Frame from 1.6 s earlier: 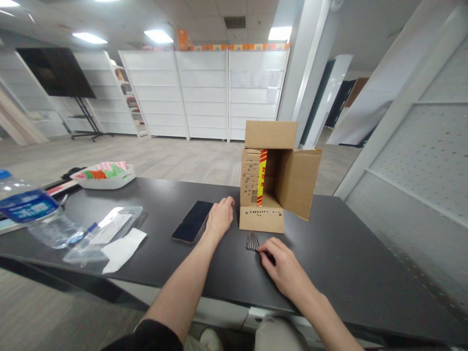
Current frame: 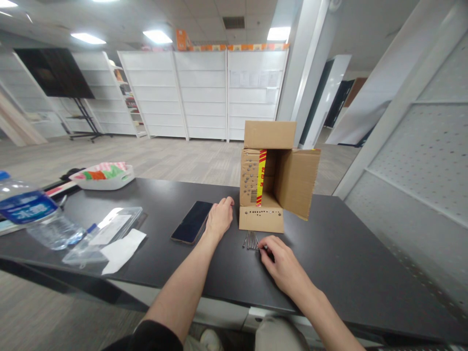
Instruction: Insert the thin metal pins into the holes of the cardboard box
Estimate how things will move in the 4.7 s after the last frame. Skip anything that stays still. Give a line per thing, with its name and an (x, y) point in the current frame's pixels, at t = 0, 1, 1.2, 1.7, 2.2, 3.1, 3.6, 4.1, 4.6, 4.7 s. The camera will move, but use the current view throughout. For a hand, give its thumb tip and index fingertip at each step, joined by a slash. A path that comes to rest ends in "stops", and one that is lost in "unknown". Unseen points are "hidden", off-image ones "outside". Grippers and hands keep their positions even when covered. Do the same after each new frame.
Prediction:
thin metal pin: (267, 213) (267, 213) (267, 213) (269, 212) (268, 212) (268, 209) (265, 209) (261, 246) stops
right hand: (264, 250)/(259, 253) (266, 244)/(263, 246) (273, 228)/(270, 228) (273, 215)/(270, 212) (272, 215)/(270, 213) (272, 212)/(272, 212) (272, 216)/(269, 216) (267, 248)/(265, 253) (266, 252)/(261, 255) (267, 252)/(261, 254)

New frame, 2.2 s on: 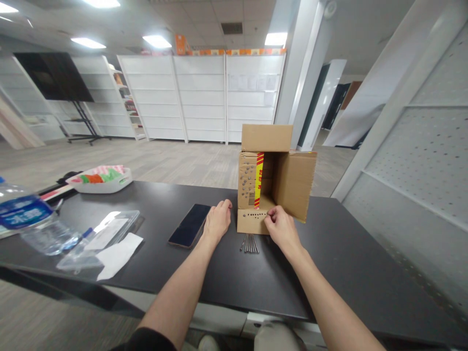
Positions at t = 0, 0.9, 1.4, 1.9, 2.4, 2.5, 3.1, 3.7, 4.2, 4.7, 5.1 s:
thin metal pin: (266, 214) (266, 212) (263, 212) (259, 249) (258, 247) (258, 247) (258, 246) (258, 246) (257, 245) hidden hidden
right hand: (270, 218)/(268, 216) (270, 215)/(271, 214) (270, 218)/(267, 218) (265, 251)/(263, 256) (265, 255)/(260, 258) (265, 255)/(259, 258) (266, 254)/(260, 255) (265, 253)/(260, 255) (262, 251)/(258, 252) (242, 248)/(241, 241) (243, 249)/(242, 241)

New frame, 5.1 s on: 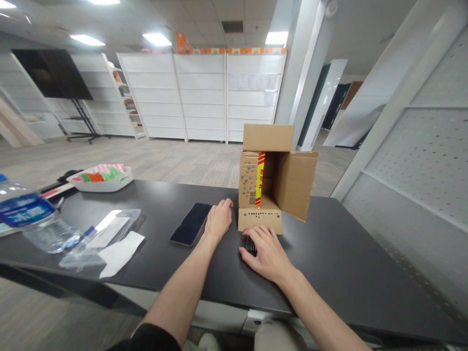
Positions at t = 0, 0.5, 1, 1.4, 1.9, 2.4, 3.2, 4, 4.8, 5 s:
thin metal pin: (242, 241) (242, 242) (242, 242) (241, 242) (241, 243) (235, 243) (235, 245) (236, 244) (240, 233) (252, 215)
right hand: (244, 248)/(243, 240) (242, 249)/(242, 241) (243, 248)/(243, 242) (242, 249)/(242, 242) (243, 249)/(242, 241) (240, 250)/(238, 240) (235, 252)/(235, 244) (235, 250)/(236, 246) (243, 234)/(240, 237) (254, 217)/(249, 218)

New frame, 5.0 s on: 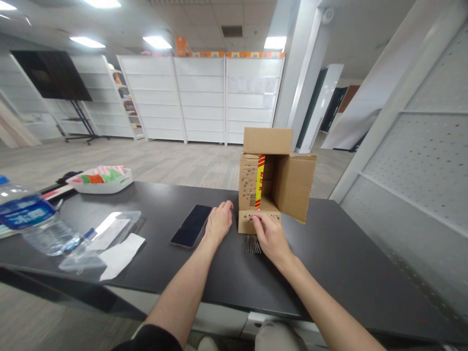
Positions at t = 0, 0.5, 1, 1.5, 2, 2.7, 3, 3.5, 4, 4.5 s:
right hand: (254, 219)/(250, 220) (257, 211)/(252, 212) (252, 214)/(248, 216) (250, 215)/(247, 218) (250, 216)/(249, 218) (254, 227)/(252, 223) (247, 248)/(247, 236) (247, 256)/(245, 241) (245, 252)/(245, 241) (244, 252)/(245, 244)

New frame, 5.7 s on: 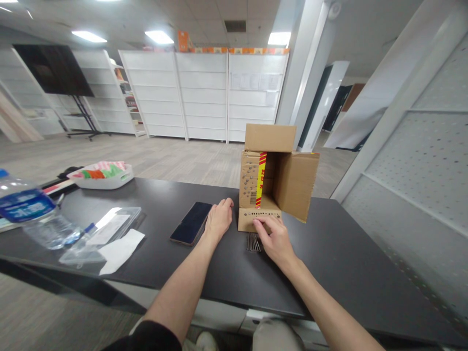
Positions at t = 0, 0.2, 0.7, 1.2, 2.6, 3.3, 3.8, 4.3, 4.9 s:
thin metal pin: (254, 221) (259, 211) (256, 211) (252, 213) stops
right hand: (256, 221)/(252, 224) (262, 211)/(257, 212) (259, 210)/(255, 210) (255, 214)/(251, 215) (250, 245)/(249, 233) (247, 249)/(243, 237) (245, 249)/(245, 240) (243, 249)/(244, 244) (243, 243)/(243, 243)

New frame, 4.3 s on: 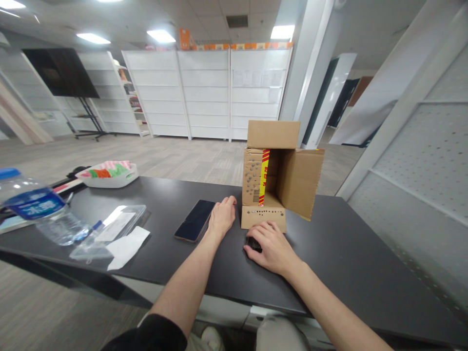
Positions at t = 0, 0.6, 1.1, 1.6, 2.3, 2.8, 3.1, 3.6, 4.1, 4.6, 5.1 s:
thin metal pin: (247, 240) (246, 237) (256, 224) (262, 208) (258, 210) stops
right hand: (246, 246)/(247, 241) (247, 241)/(246, 241) (259, 225)/(255, 226) (265, 208)/(260, 210) (260, 212)/(256, 213) (262, 216)/(255, 213) (262, 221)/(256, 218) (257, 242)/(253, 237) (253, 246)/(251, 240) (251, 250)/(249, 243) (246, 250)/(248, 242)

